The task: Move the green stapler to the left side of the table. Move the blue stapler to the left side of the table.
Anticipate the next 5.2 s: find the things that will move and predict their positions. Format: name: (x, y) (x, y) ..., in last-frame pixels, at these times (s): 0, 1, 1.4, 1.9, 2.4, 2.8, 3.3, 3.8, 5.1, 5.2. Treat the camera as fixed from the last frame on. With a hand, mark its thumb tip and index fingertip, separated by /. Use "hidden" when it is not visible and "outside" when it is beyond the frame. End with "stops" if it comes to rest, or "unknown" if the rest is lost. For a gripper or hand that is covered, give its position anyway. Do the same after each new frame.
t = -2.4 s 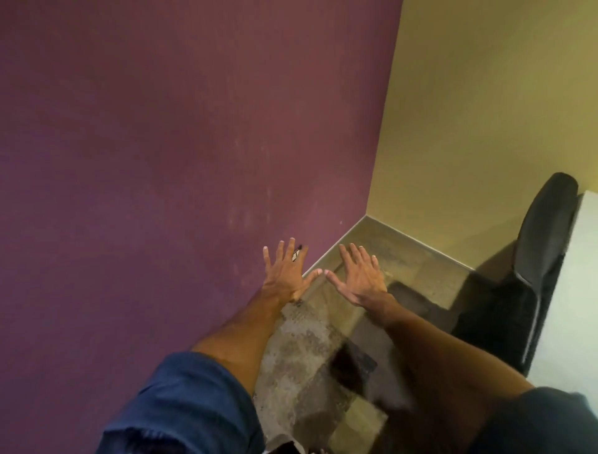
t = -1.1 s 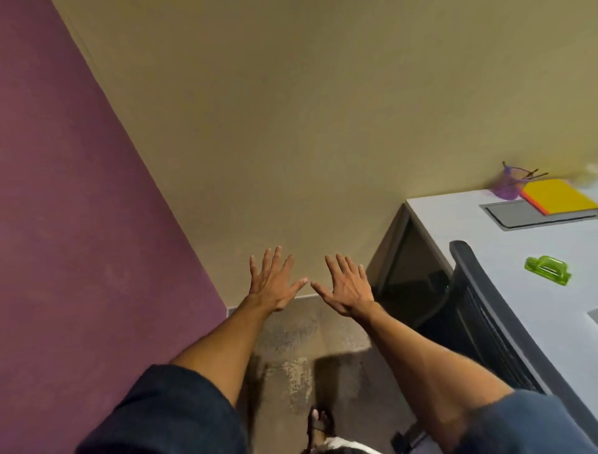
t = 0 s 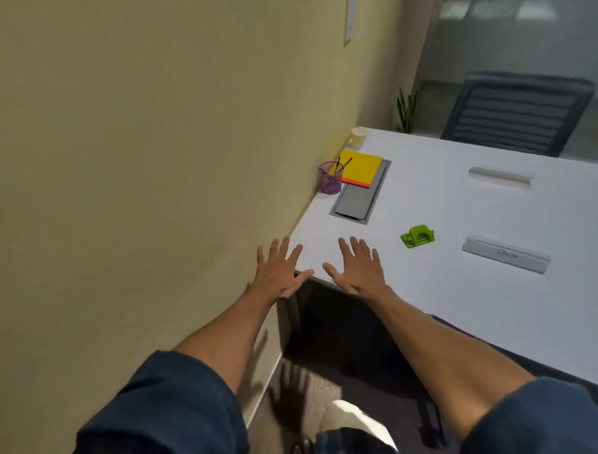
green stapler: (418, 236) (418, 236) (412, 235) (393, 229) (346, 212) (326, 205) (315, 204) stops
left hand: (311, 267)/(299, 241) (387, 228)/(383, 212) (385, 231)/(382, 217) (364, 231)/(360, 216) (330, 241)/(325, 226) (320, 243)/(317, 226) (320, 245)/(318, 228) (320, 245)/(317, 227) (354, 219)/(349, 199) (360, 221)/(356, 200)
right hand: (326, 261)/(342, 236) (399, 237)/(424, 220) (402, 243)/(422, 224) (384, 237)/(399, 219) (340, 223)/(348, 199) (320, 216)/(324, 194) (311, 214)/(314, 193) (311, 212)/(315, 190) (362, 220)/(378, 205) (369, 224)/(388, 209)

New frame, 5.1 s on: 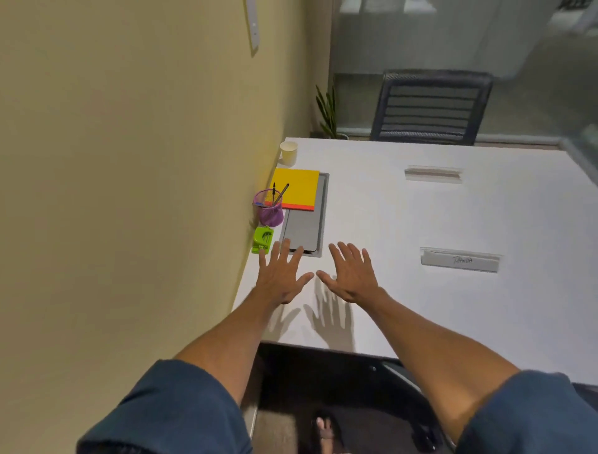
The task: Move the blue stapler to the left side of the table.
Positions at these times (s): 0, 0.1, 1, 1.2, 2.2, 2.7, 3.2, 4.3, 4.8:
blue stapler: hidden outside outside outside outside outside outside (576, 264) (513, 390)
left hand: (311, 270)/(299, 243) (319, 273)/(308, 245) (592, 338)/(564, 288) outside outside outside outside outside/(553, 279) outside
right hand: (320, 269)/(333, 244) (330, 274)/(345, 249) outside outside outside outside outside outside/(578, 263) outside/(497, 392)

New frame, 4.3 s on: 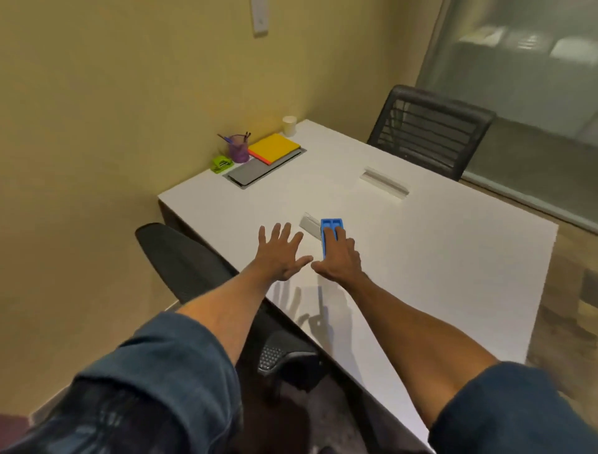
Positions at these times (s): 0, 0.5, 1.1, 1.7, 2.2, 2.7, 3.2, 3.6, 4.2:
blue stapler: (332, 236) (141, 196) (12, 209) (122, 164) (179, 180) (196, 189) (189, 179) stops
left hand: (310, 254)/(299, 229) (117, 222)/(101, 201) outside (95, 188)/(86, 173) (153, 199)/(155, 185) (165, 205)/(174, 192) (164, 209)/(177, 199) stops
right hand: (315, 264)/(327, 231) (124, 233)/(140, 197) (8, 245)/(11, 208) (112, 187)/(121, 165) (163, 195)/(177, 174) (178, 196)/(197, 183) (172, 181)/(193, 172) (173, 179)/(195, 171) (169, 186)/(198, 167)

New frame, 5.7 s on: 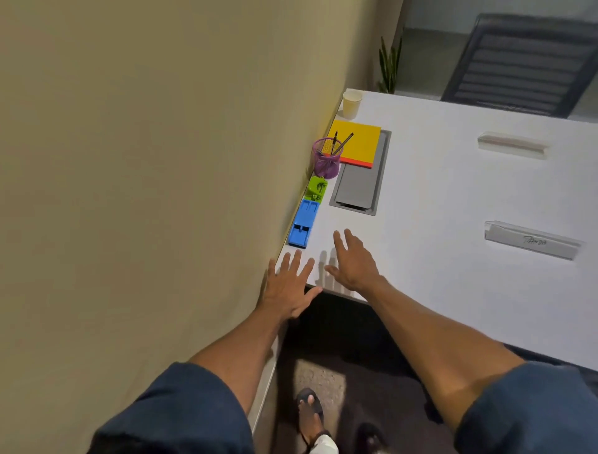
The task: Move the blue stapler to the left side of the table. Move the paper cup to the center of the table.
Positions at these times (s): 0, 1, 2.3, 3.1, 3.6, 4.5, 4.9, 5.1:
left hand: (320, 284)/(310, 254) (407, 444)/(389, 383) outside outside outside outside outside outside
right hand: (326, 264)/(339, 229) (412, 453)/(439, 399) outside outside outside outside outside outside

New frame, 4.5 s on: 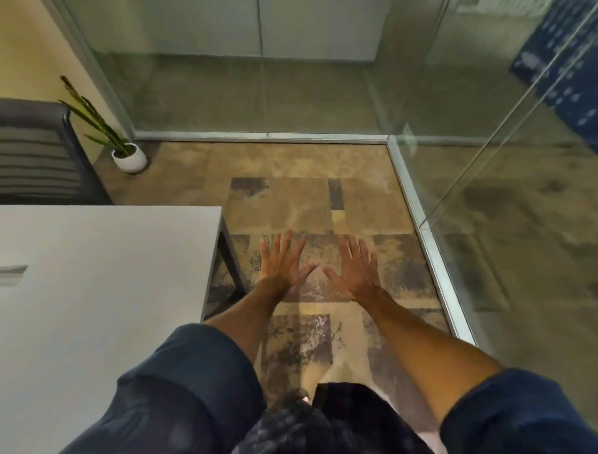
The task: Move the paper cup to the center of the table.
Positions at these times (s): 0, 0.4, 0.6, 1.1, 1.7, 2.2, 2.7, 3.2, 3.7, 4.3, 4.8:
left hand: (315, 259)/(301, 233) (292, 178)/(276, 165) (279, 148)/(262, 139) (221, 112)/(205, 108) (136, 83)/(118, 86) (62, 77)/(40, 84) outside outside outside outside outside
right hand: (324, 264)/(344, 235) (300, 181)/(309, 161) (283, 150)/(290, 133) (227, 110)/(227, 97) (142, 85)/(136, 76) (66, 78)/(52, 71) outside outside outside outside outside

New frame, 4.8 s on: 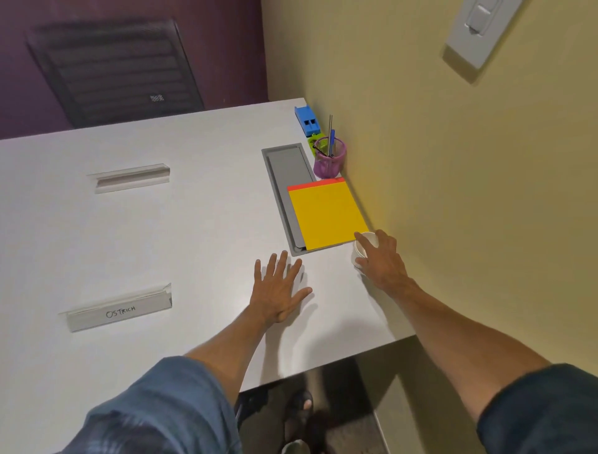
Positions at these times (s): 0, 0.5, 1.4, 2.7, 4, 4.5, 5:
white paper cup: (365, 245) (342, 254) (137, 342) (164, 262) (150, 280) hidden hidden
white paper cup: (363, 251) (341, 258) (160, 326) (67, 266) outside outside outside
left hand: (309, 286)/(298, 256) (301, 293)/(286, 259) (180, 360)/(153, 331) (72, 290)/(53, 264) outside outside outside
right hand: (359, 257)/(358, 233) (336, 266)/(334, 237) (137, 371)/(127, 302) (172, 277)/(174, 237) (21, 267)/(33, 224) outside unknown

